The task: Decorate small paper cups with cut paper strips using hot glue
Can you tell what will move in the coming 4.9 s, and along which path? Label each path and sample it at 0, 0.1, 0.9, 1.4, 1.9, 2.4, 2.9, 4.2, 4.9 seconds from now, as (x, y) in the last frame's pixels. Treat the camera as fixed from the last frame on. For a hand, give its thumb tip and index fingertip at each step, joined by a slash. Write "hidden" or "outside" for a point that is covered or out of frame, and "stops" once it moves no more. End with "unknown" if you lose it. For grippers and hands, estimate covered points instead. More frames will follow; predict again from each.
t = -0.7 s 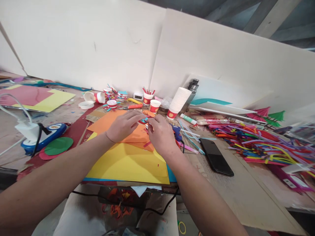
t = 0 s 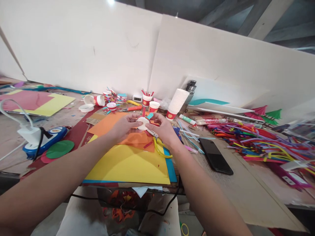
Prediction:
white paper cup base with teal and red strips: (143, 123) (144, 124) (144, 128) (145, 128) (145, 129) (145, 130) (140, 119) (143, 123) (143, 123)
left hand: (144, 122)/(143, 117) (145, 124)/(143, 118) (146, 127)/(142, 121) (146, 127)/(142, 122) (147, 128)/(143, 123) (147, 129)/(143, 124) (141, 119)/(138, 118) (140, 114)/(138, 118) (146, 125)/(143, 123)
right hand: (145, 124)/(149, 116) (151, 117)/(148, 117) (158, 112)/(149, 123) (157, 114)/(147, 122) (158, 112)/(148, 121) (157, 112)/(148, 121) (155, 113)/(153, 115) (147, 124)/(147, 126) (146, 124)/(149, 124)

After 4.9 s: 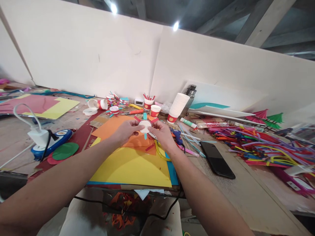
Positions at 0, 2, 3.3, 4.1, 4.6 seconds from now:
white paper cup base with teal and red strips: (145, 127) (141, 120) (142, 123) (142, 123) (140, 121)
blue hot glue gun: (177, 136) (177, 120) (170, 121) (171, 122) (173, 129)
left hand: (148, 128)/(145, 126) (136, 119)/(138, 120) (137, 121)/(140, 122) (139, 122)/(139, 122) (140, 122)/(138, 118)
right hand: (148, 127)/(150, 128) (174, 127)/(174, 126) (166, 128)/(168, 128) (168, 130)/(170, 129) (170, 131)/(173, 134)

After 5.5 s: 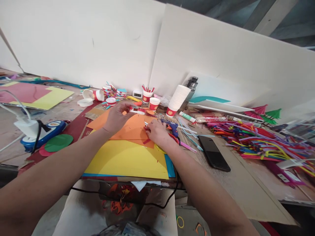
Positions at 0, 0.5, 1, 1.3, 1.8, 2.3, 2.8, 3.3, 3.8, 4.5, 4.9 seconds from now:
white paper cup base with teal and red strips: (137, 111) (138, 112) (139, 115) (140, 117) (141, 123) (140, 122) (140, 121) (140, 121) (141, 113) stops
red paper strip: (147, 128) (150, 122) (150, 120) (146, 118) (147, 129) (146, 128) (146, 127) (146, 125) hidden hidden hidden
left hand: (137, 112)/(135, 107) (138, 113)/(135, 108) (141, 116)/(137, 110) (142, 118)/(138, 113) (142, 122)/(140, 119) (143, 122)/(140, 118) (142, 123)/(140, 118) (142, 122)/(140, 117) (144, 116)/(142, 114) stops
right hand: (147, 130)/(146, 130) (150, 122)/(149, 123) (152, 124)/(154, 113) (154, 123)/(152, 121) (160, 116)/(158, 115) (155, 120)/(151, 119) (154, 120)/(150, 121) (153, 122)/(149, 121) (151, 120)/(150, 115) (151, 119)/(147, 120) (151, 118)/(147, 118)

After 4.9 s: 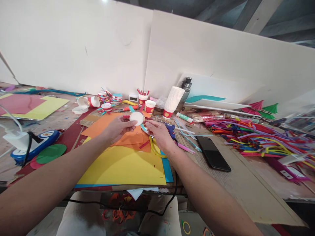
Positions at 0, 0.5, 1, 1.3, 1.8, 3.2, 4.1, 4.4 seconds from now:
blue hot glue gun: (170, 130) (170, 130) (170, 130) (170, 130) hidden (168, 125) (165, 113) (163, 114)
left hand: (138, 122)/(138, 119) (138, 122)/(137, 121) (140, 123)/(138, 121) (139, 123)/(138, 121) (135, 120)/(134, 120) (134, 120)/(133, 114) (131, 120)/(129, 117) (132, 122)/(130, 117)
right hand: (144, 122)/(142, 122) (146, 122)/(148, 118) (146, 124)/(148, 118) (146, 123)/(148, 118) (157, 117)/(159, 116) (167, 129)/(168, 127) (164, 124)/(168, 124) (163, 125)/(165, 123)

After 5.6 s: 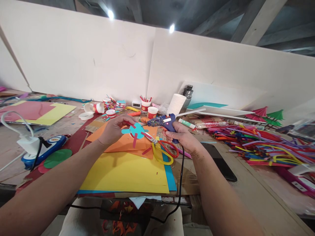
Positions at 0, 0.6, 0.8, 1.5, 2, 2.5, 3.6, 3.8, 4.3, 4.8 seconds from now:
white paper cup base with teal and red strips: (136, 131) (135, 129) (135, 128) (135, 127) (136, 130) (138, 139) (141, 144) (141, 142) (141, 125) (146, 131)
blue hot glue gun: (166, 123) (170, 125) (169, 132) (172, 135) stops
red paper strip: (135, 140) (133, 135) (134, 133) (133, 131) (132, 137) (133, 146) (135, 151) (136, 149) hidden hidden
red paper strip: (147, 151) (147, 151) (147, 151) (144, 151) (149, 139) (153, 132) (150, 152) (151, 151) hidden hidden
left hand: (136, 129)/(133, 125) (136, 129)/(132, 122) (136, 128)/(132, 121) (136, 127)/(132, 121) (135, 130)/(132, 123) (138, 136)/(136, 131) (141, 139)/(140, 136) (141, 139)/(140, 134) (139, 128)/(138, 125) (144, 132)/(143, 131)
right hand: (164, 132)/(167, 130) (167, 131)/(170, 133) (169, 132)/(171, 134) (148, 151)/(147, 150) (154, 143)/(152, 144) (154, 132)/(155, 133) (145, 139)/(148, 141) (146, 137)/(149, 137) (157, 124)/(156, 129) (147, 132)/(149, 135)

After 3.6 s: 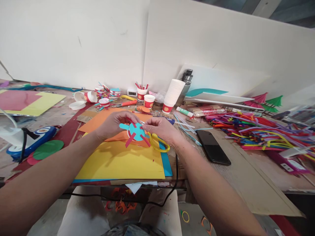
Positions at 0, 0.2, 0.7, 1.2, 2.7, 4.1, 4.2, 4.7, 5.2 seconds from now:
white paper cup base with teal and red strips: (136, 132) (137, 131) (136, 113) (141, 119) (144, 119) (139, 118) (135, 114) (117, 101) (116, 104)
red paper strip: (130, 140) (131, 137) hidden hidden (139, 129) (134, 126) (131, 124) hidden hidden
left hand: (136, 127)/(135, 124) (136, 128)/(135, 122) (134, 115)/(133, 113) (139, 120)/(139, 119) (140, 119)/(140, 121) (138, 116)/(138, 120) (133, 112)/(134, 116) (113, 97)/(114, 102) (114, 100)/(115, 105)
right hand: (141, 127)/(144, 129) (141, 124)/(145, 125) (153, 111)/(152, 117) (143, 120)/(145, 124) (143, 121)/(147, 126) unknown

